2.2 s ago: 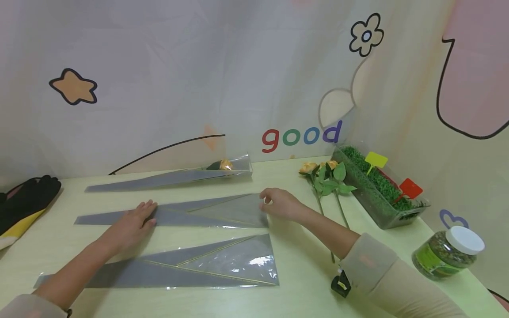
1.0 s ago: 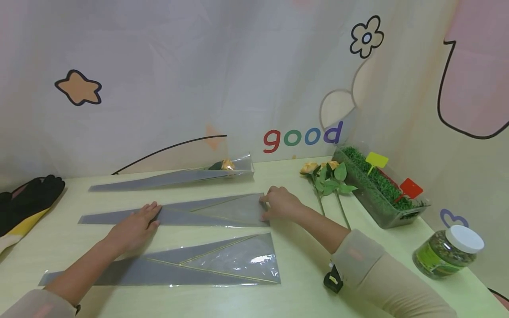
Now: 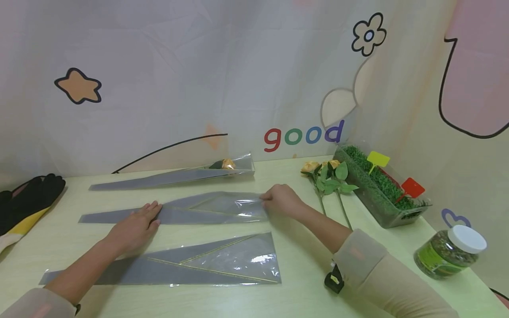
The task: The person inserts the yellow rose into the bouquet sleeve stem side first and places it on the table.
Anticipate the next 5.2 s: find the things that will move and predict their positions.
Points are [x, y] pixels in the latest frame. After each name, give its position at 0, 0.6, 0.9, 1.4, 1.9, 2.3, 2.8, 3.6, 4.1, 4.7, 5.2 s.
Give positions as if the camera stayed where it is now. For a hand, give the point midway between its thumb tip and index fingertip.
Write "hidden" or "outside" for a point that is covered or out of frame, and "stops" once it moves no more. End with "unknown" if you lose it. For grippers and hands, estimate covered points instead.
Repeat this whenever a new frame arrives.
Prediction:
right hand: [263, 198] [264, 189] [266, 188] [264, 193] stops

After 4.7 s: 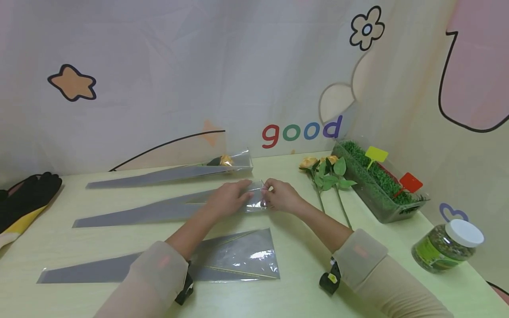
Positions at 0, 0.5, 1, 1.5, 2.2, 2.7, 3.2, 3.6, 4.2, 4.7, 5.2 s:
right hand: [264, 192] [264, 192] [265, 192] [265, 192] [283, 177] [313, 181] [319, 193] [317, 197] [314, 195] [311, 191] [308, 186]

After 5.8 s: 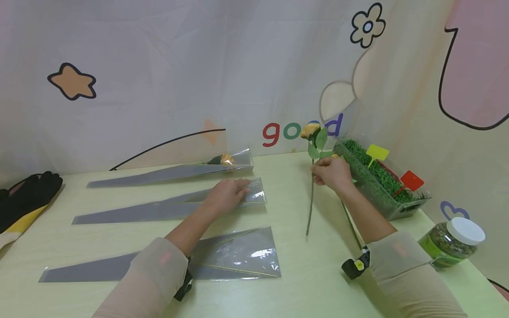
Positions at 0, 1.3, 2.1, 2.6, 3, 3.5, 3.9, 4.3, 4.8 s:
yellow rose with stem: [313, 170] [323, 152] [310, 158] [304, 160] [300, 162] [294, 163] [288, 164] [284, 166] [280, 166]
right hand: [311, 168] [321, 151] [309, 156] [303, 158] [298, 160] [293, 162] [287, 163] [281, 165] [277, 165]

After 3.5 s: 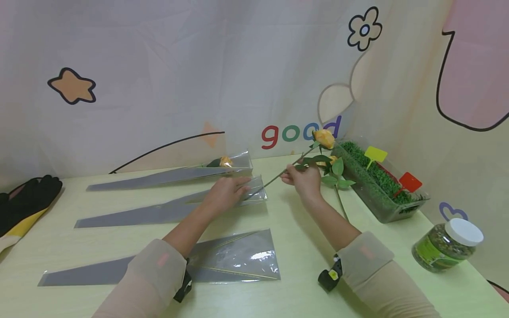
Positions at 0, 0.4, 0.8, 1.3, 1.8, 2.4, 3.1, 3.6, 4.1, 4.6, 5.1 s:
yellow rose with stem: [292, 165] [286, 166] [282, 168] [278, 168] [271, 165] [273, 168] [273, 173] [273, 172] [267, 173] [261, 175] [257, 177]
right hand: [292, 164] [286, 165] [280, 167] [276, 167] [279, 156] [286, 156] [289, 158] [290, 160] [284, 161] [278, 165] [272, 167]

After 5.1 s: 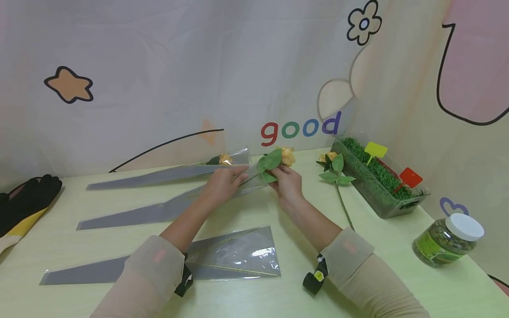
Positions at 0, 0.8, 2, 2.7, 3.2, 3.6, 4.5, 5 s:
yellow rose with stem: [256, 175] [256, 176] [246, 178] [243, 179] [241, 179] [240, 179] [243, 177] [246, 175]
right hand: [272, 164] [276, 163] [269, 169] [266, 165] [267, 164] [265, 168] [262, 169] [260, 171]

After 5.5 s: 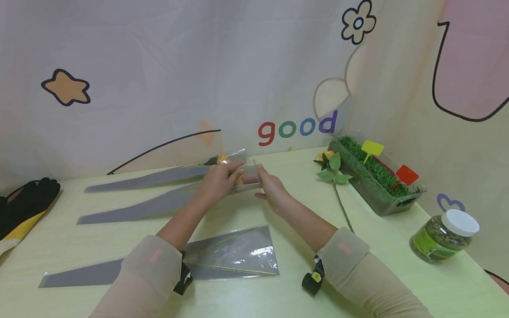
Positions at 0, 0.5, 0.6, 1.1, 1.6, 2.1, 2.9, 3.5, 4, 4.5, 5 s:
yellow rose with stem: [239, 179] [236, 181] [236, 181] [237, 185] [235, 189] [233, 190] [202, 193] stops
grey and clear bouquet sleeve: [188, 260] [188, 260] [188, 260] [188, 260] [188, 260] [188, 260] [188, 260] [188, 260] [178, 259] [180, 257] [182, 249]
left hand: [248, 166] [246, 167] [245, 168] [247, 170] [246, 175] [243, 173] [187, 209] [161, 243] [165, 247] [166, 247] [169, 243]
right hand: [253, 172] [250, 174] [250, 175] [257, 178] [257, 185] [259, 184] [266, 203] [264, 236] [265, 237] [266, 237] [268, 216]

